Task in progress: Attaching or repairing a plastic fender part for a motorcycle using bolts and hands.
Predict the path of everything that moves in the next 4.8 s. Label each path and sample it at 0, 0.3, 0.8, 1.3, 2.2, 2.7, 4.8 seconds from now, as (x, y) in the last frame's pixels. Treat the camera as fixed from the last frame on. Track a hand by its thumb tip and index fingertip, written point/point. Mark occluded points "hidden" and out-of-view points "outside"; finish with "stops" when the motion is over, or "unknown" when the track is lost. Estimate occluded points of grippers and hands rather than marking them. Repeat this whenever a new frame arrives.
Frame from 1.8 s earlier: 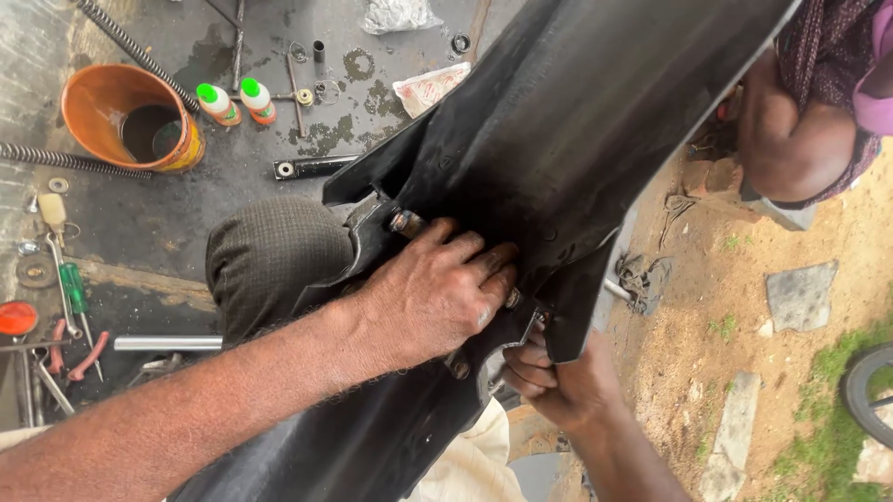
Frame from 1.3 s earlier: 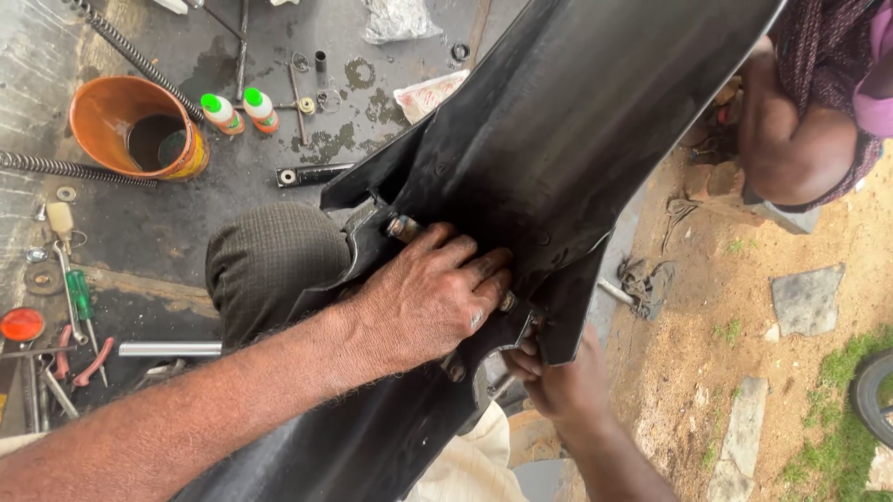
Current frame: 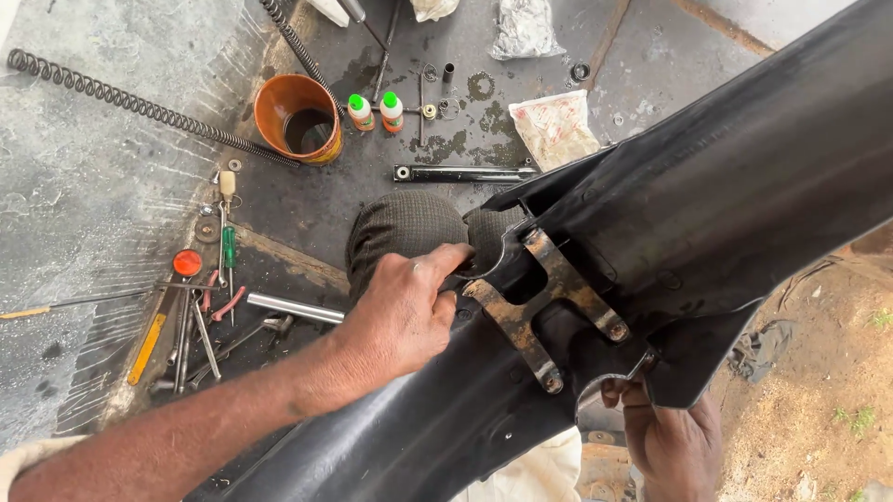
black plastic motorcycle fender: (565, 300) (569, 311) (582, 350) (587, 304) (488, 327) (483, 319) hidden
left hand: (445, 292)/(470, 250) (447, 301)/(471, 260) (484, 362)/(511, 284) (499, 311)/(527, 270) (469, 255)/(480, 228) (460, 235)/(487, 216) unknown
right hand: (665, 380)/(641, 379) (669, 382)/(639, 357) (628, 396)/(647, 351) (673, 352)/(650, 338) (488, 256)/(508, 263) (488, 247)/(504, 247) (690, 338)/(684, 333)

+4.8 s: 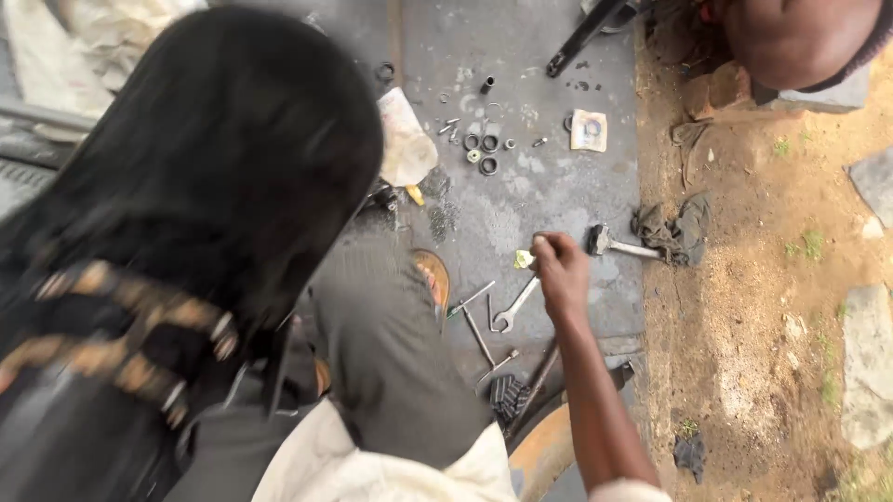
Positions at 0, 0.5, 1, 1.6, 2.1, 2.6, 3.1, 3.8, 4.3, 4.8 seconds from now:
black plastic motorcycle fender: hidden hidden (330, 349) (196, 490) outside outside outside (254, 471) (258, 426) (248, 409)
steel bolt with washer: hidden hidden hidden (265, 379) outside (238, 431) (266, 407) (293, 376) (320, 357) hidden
right hand: (537, 239)/(535, 236) (461, 189)/(462, 182) (465, 154)/(466, 152) (308, 367)/(288, 340) outside/(187, 501) (240, 441)/(234, 421) (260, 394)/(243, 387) (305, 380)/(293, 372) (332, 360)/(323, 359) (339, 358)/(343, 356)

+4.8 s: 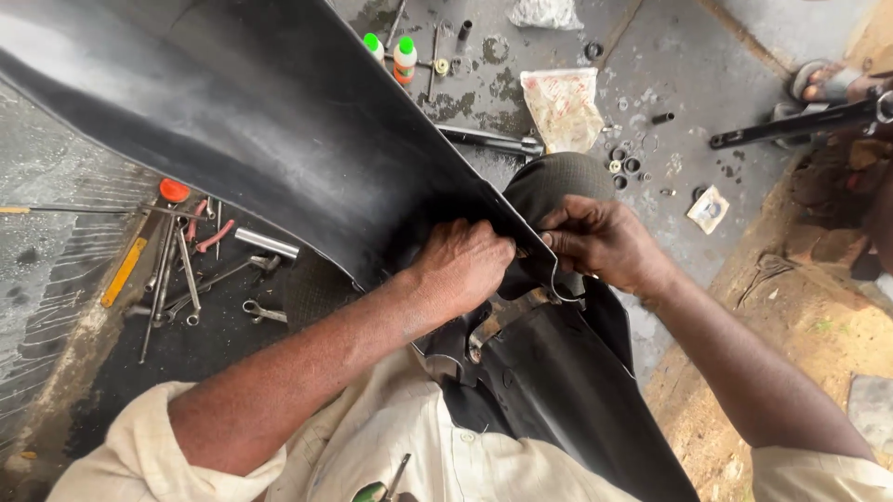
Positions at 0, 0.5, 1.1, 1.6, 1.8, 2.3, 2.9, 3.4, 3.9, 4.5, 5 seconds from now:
black plastic motorcycle fender: (426, 216) (441, 218) (422, 228) (432, 226) (426, 236) (420, 248) (416, 249) (417, 249) (415, 248) (414, 243) (415, 252)
left hand: (496, 257)/(491, 258) (491, 260)/(491, 258) (508, 259)/(509, 229) (498, 258)/(498, 239) (504, 257)/(498, 251) (512, 268)/(518, 251) (513, 267)/(512, 240) (518, 270)/(509, 242) (515, 256)/(511, 236) (511, 260)/(511, 243) (512, 264)/(528, 238)
right hand: (545, 238)/(543, 240) (539, 230)/(539, 231) (560, 219)/(555, 211) (546, 219)/(542, 215) (542, 225)/(528, 220) (556, 211)/(545, 203) (555, 214)/(544, 207) (558, 214)/(547, 207) (556, 211)/(547, 203) (570, 219)/(557, 207) (563, 221)/(554, 211)

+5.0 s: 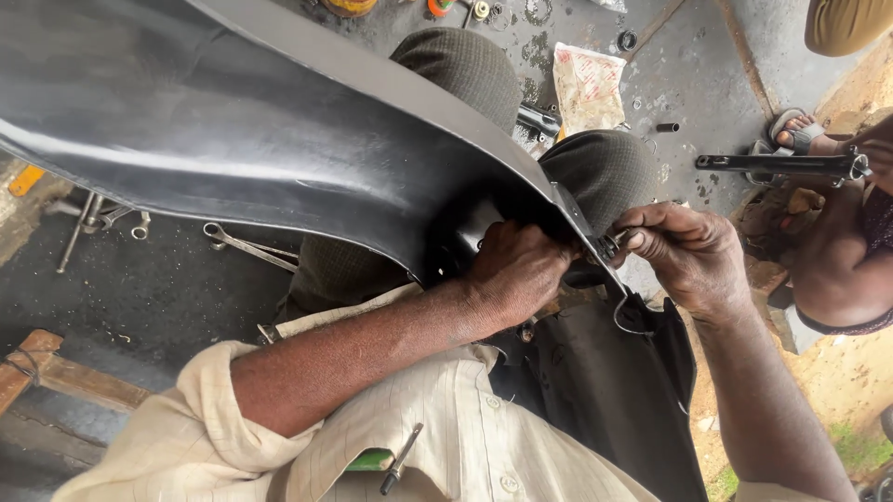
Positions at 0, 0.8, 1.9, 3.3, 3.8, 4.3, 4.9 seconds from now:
black plastic motorcycle fender: (460, 230) (464, 232) (466, 221) (467, 217) (473, 220) (477, 231) (476, 247)
steel bolt with washer: (613, 243) (615, 240) hidden hidden hidden hidden (582, 261)
left hand: (555, 268)/(578, 247) (552, 267)/(567, 241) (586, 253)/(556, 254) (581, 271)/(579, 258) (572, 274)/(565, 261) (574, 272)/(564, 261) (576, 272)/(559, 267)
right hand: (629, 241)/(621, 228) (625, 234)/(614, 227) (601, 236)/(593, 224) (600, 260)/(587, 237) (585, 252)/(575, 249) (579, 251)/(571, 259) (593, 252)/(577, 253)

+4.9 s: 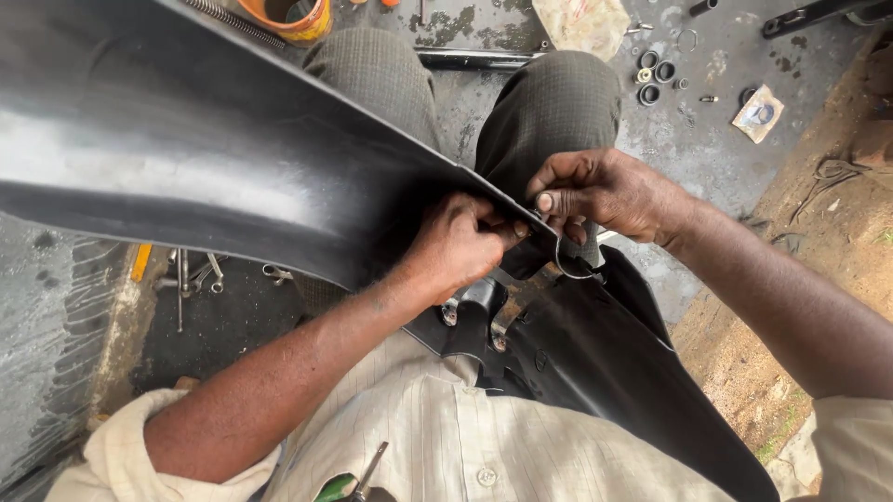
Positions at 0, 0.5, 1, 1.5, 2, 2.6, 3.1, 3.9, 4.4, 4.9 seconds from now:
black plastic motorcycle fender: (419, 244) (442, 248) (432, 256) (436, 261) stops
steel bolt with washer: (536, 213) (543, 211) (541, 216) (539, 226) (539, 227) (537, 232) (535, 227) (532, 234) (533, 230) (526, 234)
left hand: (528, 229)/(518, 228) (533, 232)/(522, 229) (529, 235)/(521, 229) (526, 239)/(515, 232) (528, 241)/(517, 237) (525, 243)/(518, 238) (522, 239)/(517, 231) (522, 248)/(514, 238) stops
right hand: (540, 202)/(532, 206) (555, 206)/(539, 208) (550, 211)/(538, 217) (542, 213)/(541, 225) (532, 208)/(543, 243) (543, 227)/(537, 225) (528, 199)/(563, 242) (529, 214)/(555, 230) (545, 226)/(537, 219) (527, 220)/(541, 229)

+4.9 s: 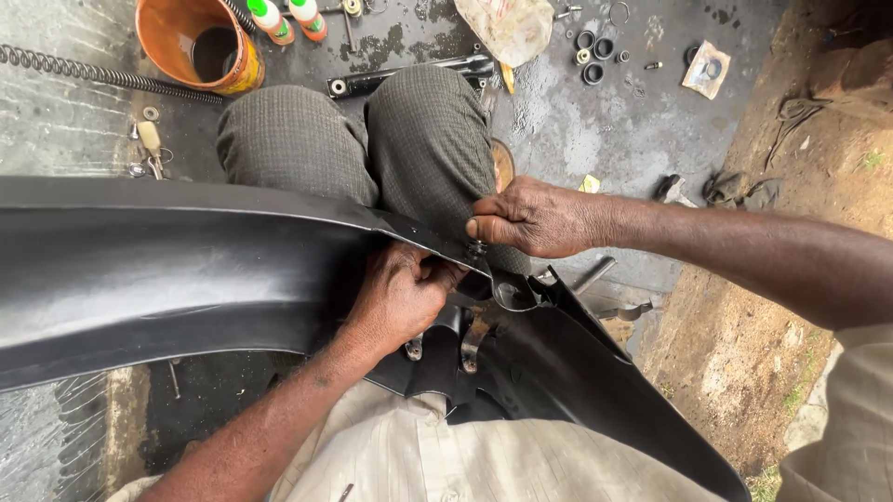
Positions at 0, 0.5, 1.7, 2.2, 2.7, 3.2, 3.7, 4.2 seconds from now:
black plastic motorcycle fender: (391, 300) (412, 307) (408, 180) (427, 112) (448, 39) outside (515, 92) (508, 150)
steel bolt with washer: (477, 247) (483, 241) hidden hidden hidden outside hidden hidden
steel bolt: (568, 13) (568, 13) (568, 13) (568, 13) (599, 53) (639, 104) (680, 147) (639, 163)
left hand: (467, 262)/(463, 252) (465, 271)/(458, 266) (433, 206)/(416, 175) unknown
right hand: (472, 234)/(493, 236) (485, 240)/(485, 227) (679, 19)/(677, 22) (561, 95)/(558, 83) (547, 71)/(546, 68) (643, 104)/(644, 95) (691, 151)/(686, 135) (654, 183)/(645, 156)

